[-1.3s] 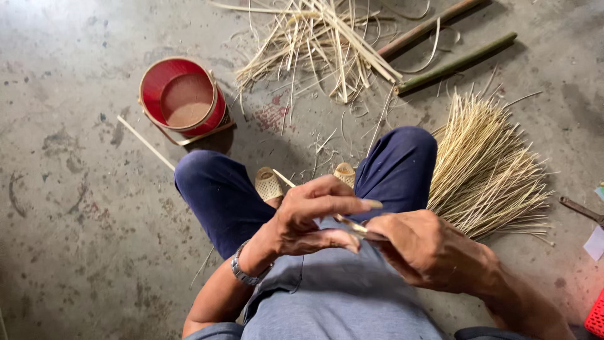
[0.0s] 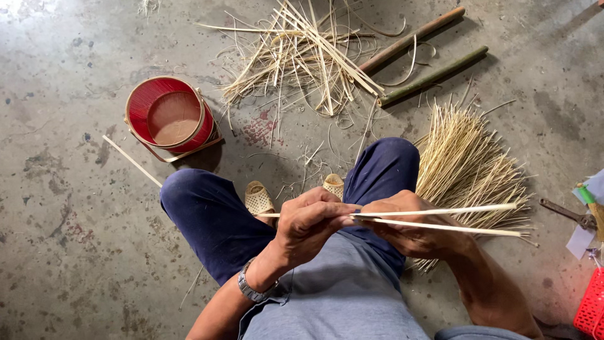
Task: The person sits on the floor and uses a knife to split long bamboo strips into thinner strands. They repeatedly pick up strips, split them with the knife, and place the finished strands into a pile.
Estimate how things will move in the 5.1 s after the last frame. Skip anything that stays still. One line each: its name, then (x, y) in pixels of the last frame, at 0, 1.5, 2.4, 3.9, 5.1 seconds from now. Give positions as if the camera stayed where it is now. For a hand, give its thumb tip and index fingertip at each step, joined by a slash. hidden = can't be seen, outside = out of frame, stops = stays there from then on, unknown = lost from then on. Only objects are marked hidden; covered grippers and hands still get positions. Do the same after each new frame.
knife with dark blade and wooden handle: (362, 218) (359, 222) (356, 218) (359, 207) (383, 219)
long thin bamboo strip: (382, 215) (425, 213) (424, 207) (455, 185) (324, 108)
left hand: (353, 222)/(356, 205) (345, 225)/(349, 209) (347, 223)/(347, 204) (321, 218)/(324, 203) (315, 110)/(323, 106)
right hand: (369, 230)/(364, 224) (362, 232)/(355, 226) (359, 229)/(356, 227) (359, 220)/(351, 220) (347, 227)/(331, 225)

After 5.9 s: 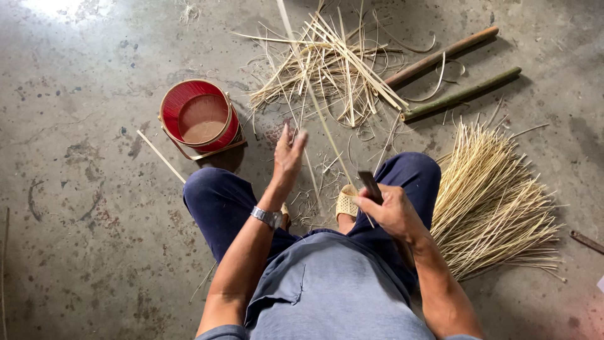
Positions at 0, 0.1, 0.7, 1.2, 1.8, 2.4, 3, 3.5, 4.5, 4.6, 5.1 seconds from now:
knife with dark blade and wooden handle: (381, 203) (379, 210) (388, 195) (435, 223) (384, 235) (384, 239) (382, 249) (396, 262) (376, 236) (374, 231) (373, 227)
long thin bamboo strip: (319, 109) (304, 129) (198, 59) (333, 187) (328, 192) (322, 192) (318, 193) (307, 198) (293, 188) stops
long thin bamboo strip: (307, 161) (303, 134) stops
left hand: (305, 128)/(285, 121) (265, 99)/(277, 102) outside (377, 215)/(383, 203) (368, 236)/(371, 215) (367, 237)/(370, 217) (364, 241)/(366, 223) (360, 253)/(358, 240) (350, 239)/(352, 210) (351, 230)/(351, 203) (359, 225)/(359, 185)
right hand: (358, 200)/(360, 206) (361, 214)/(364, 216) (380, 197)/(376, 195) (415, 224)/(406, 211) (384, 247)/(379, 224) (382, 250)/(376, 226) (383, 259)/(380, 237) (387, 269)/(377, 244) (372, 252)/(371, 231) (372, 248)/(368, 220) (367, 240)/(358, 209)

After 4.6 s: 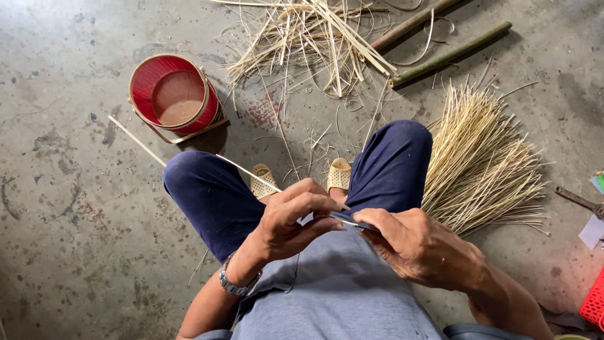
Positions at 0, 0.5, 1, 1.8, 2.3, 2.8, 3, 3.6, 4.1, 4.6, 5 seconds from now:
knife with dark blade and wooden handle: (366, 227) (365, 223) (369, 189) (373, 200) (383, 194) (362, 172) (360, 169) (355, 165) (348, 153) (350, 147) (309, 172)
long thin bamboo strip: (276, 187) (279, 185) (211, 178) (241, 196) (246, 189) (264, 189) (273, 172) (299, 149) (277, 143) (266, 146) (243, 151)
left hand: (342, 228)/(340, 201) (350, 223)/(347, 181) (386, 203)/(341, 119) (280, 141)/(267, 126) (315, 166)/(313, 155) (320, 152)/(317, 146) (300, 141)/(298, 135) (309, 141)/(304, 136) (233, 143)/(233, 134) (196, 152)/(201, 140) (183, 165)/(189, 148)
right hand: (365, 244)/(359, 216) (360, 235)/(348, 204) (363, 211)/(350, 208) (349, 160)/(335, 157) (366, 157)/(351, 155) (351, 144)/(341, 139) (351, 134)/(344, 136) (341, 145)/(329, 136) (341, 116)/(327, 114) (353, 104)/(336, 106) (286, 156)/(271, 126)

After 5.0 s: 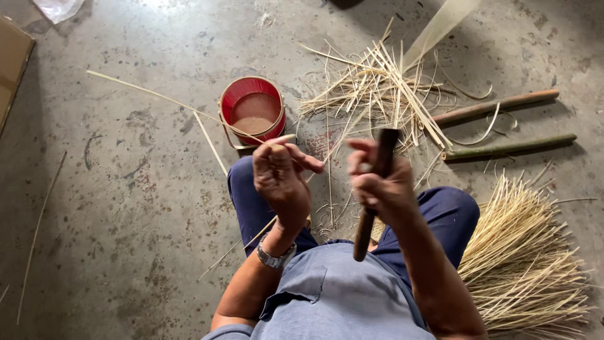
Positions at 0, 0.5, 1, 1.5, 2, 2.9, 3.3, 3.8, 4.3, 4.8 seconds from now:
knife with dark blade and wooden handle: (375, 194) (359, 163) (382, 161) (411, 194) (400, 196) (428, 206) (448, 211) (397, 207) (405, 203) (417, 206)
long thin bamboo strip: (326, 159) (327, 153) (329, 155) (345, 173) (347, 193) (350, 206) (355, 210) (394, 188) (397, 187) (400, 193)
left hand: (277, 152)/(285, 142) (307, 181)/(290, 152) (280, 163)/(287, 162) (316, 183)/(321, 185) (306, 177)/(317, 183) (309, 198)/(319, 200) (319, 206)/(322, 208) (353, 175)/(352, 173) (356, 190)/(357, 191) (338, 169)/(343, 175)
right hand: (360, 174)/(355, 147) (332, 141)/(340, 132) (365, 133)/(380, 128) (376, 198)/(376, 179) (376, 177)/(374, 179) (413, 183)/(410, 183) (438, 183)/(434, 187) (378, 194)/(375, 183) (389, 185)/(383, 183) (407, 190)/(396, 186)

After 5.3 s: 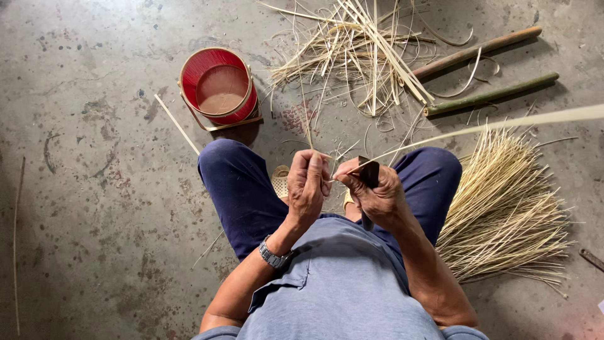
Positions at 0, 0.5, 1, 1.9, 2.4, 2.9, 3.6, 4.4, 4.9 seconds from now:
knife with dark blade and wooden handle: (369, 187) (364, 189) (376, 182) (475, 249) (461, 263) (435, 211) (437, 183) (433, 183) (408, 202)
long thin bamboo strip: (377, 159) (364, 141) (314, 86) (450, 175) (444, 172) stops
long thin bamboo strip: (309, 130) (309, 130) (309, 130) (309, 130) (309, 130) (309, 130) (309, 130) (319, 118) (344, 105)
left hand: (316, 159)/(325, 159) (307, 150)/(315, 151) (340, 158)/(344, 148) outside/(477, 327) (482, 322)/(476, 308) (342, 152)/(335, 149) (326, 143)/(318, 146) (331, 141)/(326, 139) (370, 124)/(372, 120)
right hand: (343, 179)/(338, 178) (338, 179)/(334, 177) (346, 162)/(342, 160) (479, 219)/(480, 223) (458, 230)/(461, 243) (444, 180)/(431, 179) (438, 171)/(413, 174) (437, 176)/(408, 178) (395, 173)/(387, 171)

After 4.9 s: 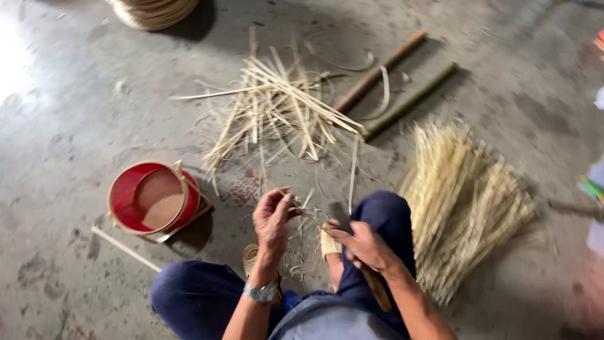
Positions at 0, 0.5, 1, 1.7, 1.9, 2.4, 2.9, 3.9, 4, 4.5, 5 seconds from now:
knife with dark blade and wooden handle: (361, 255) (352, 278) (337, 271) (366, 296) (382, 299) (377, 286) (363, 260) outside outside outside outside
long thin bamboo strip: (264, 175) (188, 203) (177, 214) (210, 241) (204, 239) (217, 250) (235, 243) (295, 249) (293, 251) (300, 255) (297, 256)
left hand: (286, 199)/(287, 192) (228, 228)/(228, 217) (225, 248)/(223, 244) (356, 316)/(357, 294) (353, 316)/(360, 298) (337, 302)/(340, 276) (294, 277)/(307, 265) (360, 335)/(358, 325) (360, 339)/(357, 330) outside/(347, 337) outside/(348, 339)
right hand: (333, 234)/(327, 231) (328, 276)/(330, 280) (316, 283)/(311, 277) (347, 309)/(338, 303) (358, 309)/(349, 305) (353, 305)/(350, 297) (349, 255)/(341, 242) outside/(378, 333) outside/(369, 332) outside/(352, 339) outside

